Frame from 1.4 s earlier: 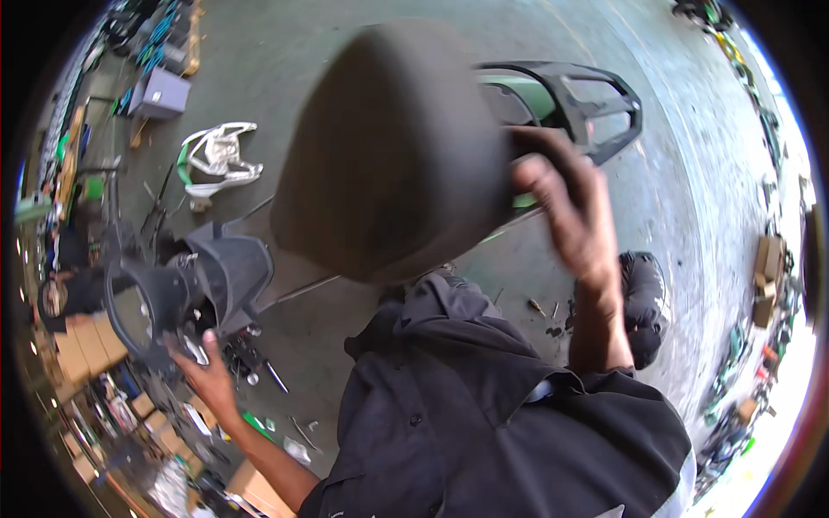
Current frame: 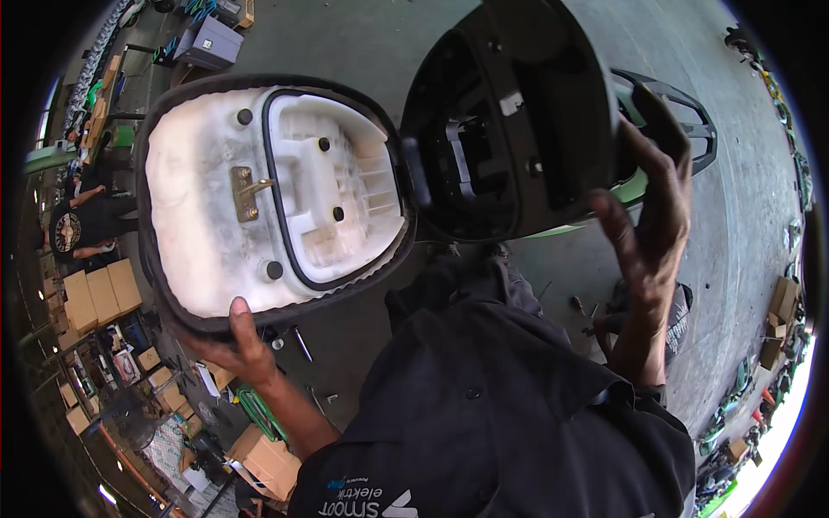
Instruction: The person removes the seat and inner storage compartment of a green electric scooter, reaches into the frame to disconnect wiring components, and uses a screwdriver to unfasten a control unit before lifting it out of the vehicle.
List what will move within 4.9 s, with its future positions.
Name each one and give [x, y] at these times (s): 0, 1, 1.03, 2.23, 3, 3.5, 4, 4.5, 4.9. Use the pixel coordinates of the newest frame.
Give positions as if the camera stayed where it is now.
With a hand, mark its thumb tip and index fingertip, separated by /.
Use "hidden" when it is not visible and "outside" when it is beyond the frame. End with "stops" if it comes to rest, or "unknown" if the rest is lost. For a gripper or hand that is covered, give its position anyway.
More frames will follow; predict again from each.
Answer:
dark scooter seat with attached storage liner: [278, 201] [277, 212] [276, 213] [273, 225] [304, 226] stops
left hand: [234, 300]/[160, 291] [203, 290]/[168, 291] [204, 294]/[169, 294] [161, 295]/[139, 269] [481, 180]/[474, 183] [449, 151]/[439, 151] [471, 172]/[465, 170] [484, 199]/[484, 197] [471, 172]/[464, 171]
right hand: [587, 188]/[619, 114] [351, 302]/[332, 270] [364, 287]/[346, 258] [542, 217]/[562, 187] [661, 163]/[669, 143] unknown

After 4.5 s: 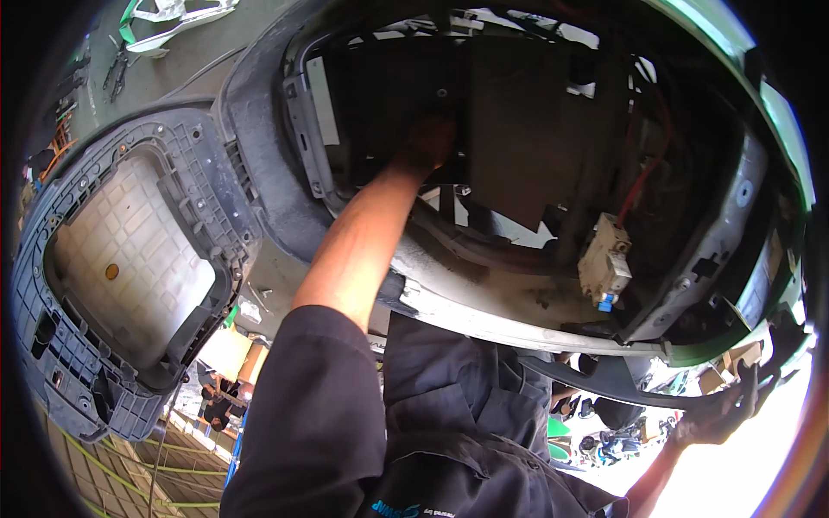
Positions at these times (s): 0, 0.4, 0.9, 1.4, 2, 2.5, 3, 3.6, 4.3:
white terminal block connector: hidden hidden hidden hidden hidden hidden [434, 321] [460, 337] [490, 356]
left hand: [442, 141]/[444, 136] [421, 102]/[415, 91] [419, 132]/[418, 122] [429, 139]/[432, 134] [431, 138]/[431, 132] [421, 123]/[412, 116] [487, 308]/[469, 301] [493, 358]/[501, 350] [402, 112]/[398, 113]
right hand: [718, 411]/[753, 372] [733, 407]/[750, 369] [720, 410]/[749, 369] [706, 411]/[749, 372] [739, 398]/[749, 369] [741, 386]/[751, 362] [557, 288]/[502, 252] [513, 267]/[447, 277] [530, 298]/[464, 323]

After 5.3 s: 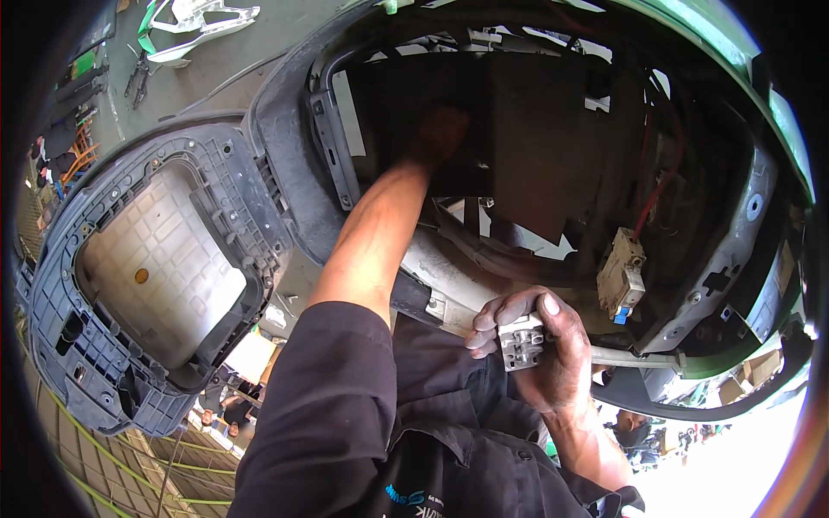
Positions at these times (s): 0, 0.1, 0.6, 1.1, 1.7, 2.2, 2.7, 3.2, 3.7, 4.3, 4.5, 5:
white terminal block connector: [521, 343] [524, 332] [535, 297] [532, 351] [528, 372] [524, 372] [524, 373] [527, 374] [525, 370] [524, 365] [521, 367] [516, 367]
left hand: [462, 127]/[463, 123] [464, 127]/[459, 120] [513, 313]/[508, 287] [451, 117]/[443, 104] [458, 115]/[462, 109] [473, 112]/[482, 87] [473, 119]/[482, 105] [456, 94]/[448, 83] [453, 57]/[449, 60] [462, 80]/[455, 74] stops
right hand: [560, 297]/[500, 318] [563, 284]/[507, 301] [579, 251]/[532, 245] [584, 301]/[521, 323] [578, 329]/[516, 356] [570, 337]/[508, 358] [568, 337]/[507, 361] [571, 335]/[515, 359] [569, 331]/[513, 354] [568, 328]/[510, 351] [564, 329]/[506, 354] [559, 330]/[501, 353]

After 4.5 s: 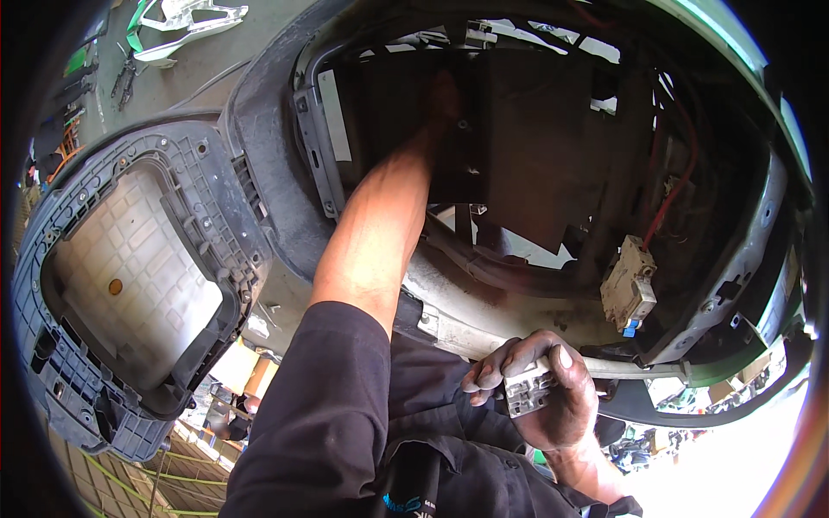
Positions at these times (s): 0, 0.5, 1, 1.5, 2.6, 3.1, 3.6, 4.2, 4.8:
white terminal block connector: [528, 388] [523, 389] [525, 395] [520, 398] [517, 406] [522, 403] [520, 406] [507, 418] [510, 413]
left hand: [456, 87]/[449, 78] [454, 88]/[450, 80] [451, 89]/[449, 84] [448, 81]/[447, 81] [441, 104]/[444, 99] [457, 139]/[460, 135] [462, 138]/[460, 127] [431, 88]/[440, 97] [457, 131]/[461, 125]
right hand: [575, 346]/[512, 374] [569, 347]/[506, 374] [572, 354]/[507, 377] [564, 361]/[497, 381] [560, 369]/[481, 390] [562, 368]/[486, 386] [557, 369]/[487, 389] [548, 383]/[472, 401] [556, 381]/[481, 395]

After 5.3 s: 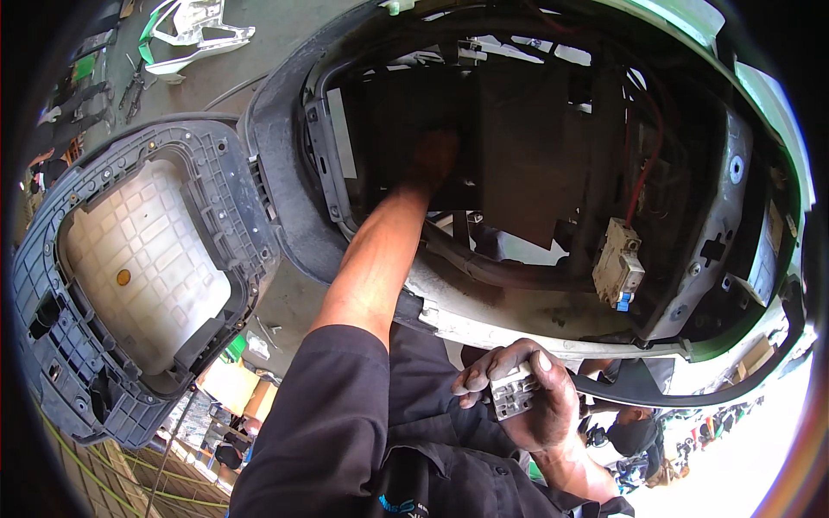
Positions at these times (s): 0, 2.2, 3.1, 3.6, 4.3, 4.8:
white terminal block connector: [513, 391] [262, 258] hidden hidden hidden hidden
left hand: [451, 146]/[454, 139] [256, 256]/[261, 251] [234, 206]/[243, 206] [391, 342]/[387, 325] [602, 220]/[584, 208] [586, 196]/[553, 177]

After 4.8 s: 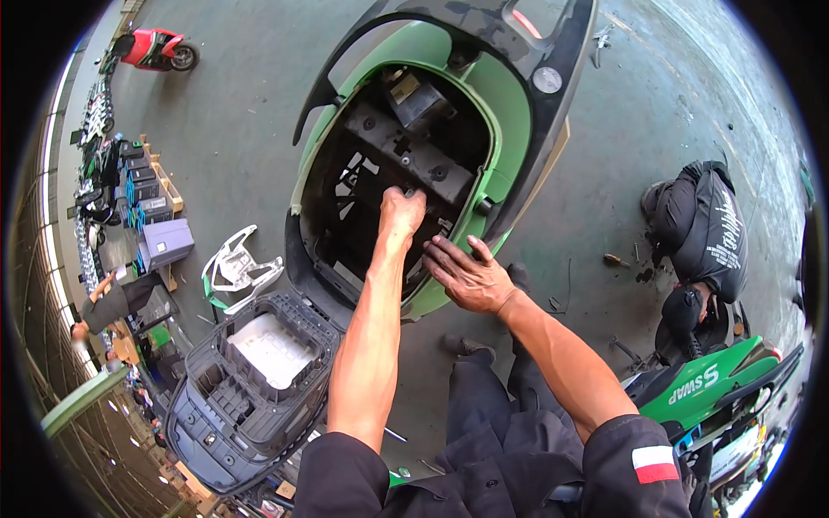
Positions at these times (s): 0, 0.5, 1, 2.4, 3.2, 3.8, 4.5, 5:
metal T-handle socket wrench: hidden hidden hidden [353, 443] [353, 443] [352, 438] [341, 456] [332, 453]
yellow-collared screwdriver: hidden hidden hidden hidden [353, 426] [353, 434] [347, 456] [341, 451]
black plastic tool container: hidden [352, 427] [352, 427] [352, 427] [352, 427] [355, 429] [343, 440] [337, 440]
left hand: [418, 192]/[411, 202] [397, 367]/[373, 365] [389, 461]/[380, 462] [399, 487]/[408, 486] [354, 439]/[354, 438] [361, 441]/[364, 441] [356, 468]/[361, 470] [347, 460]/[351, 460]
right hand: [454, 279]/[429, 257] [466, 260]/[433, 239] [509, 272]/[498, 248] [323, 431]/[329, 423] [377, 461]/[383, 458] [373, 427]/[378, 423] [347, 427]/[342, 422] [348, 432]/[353, 428]

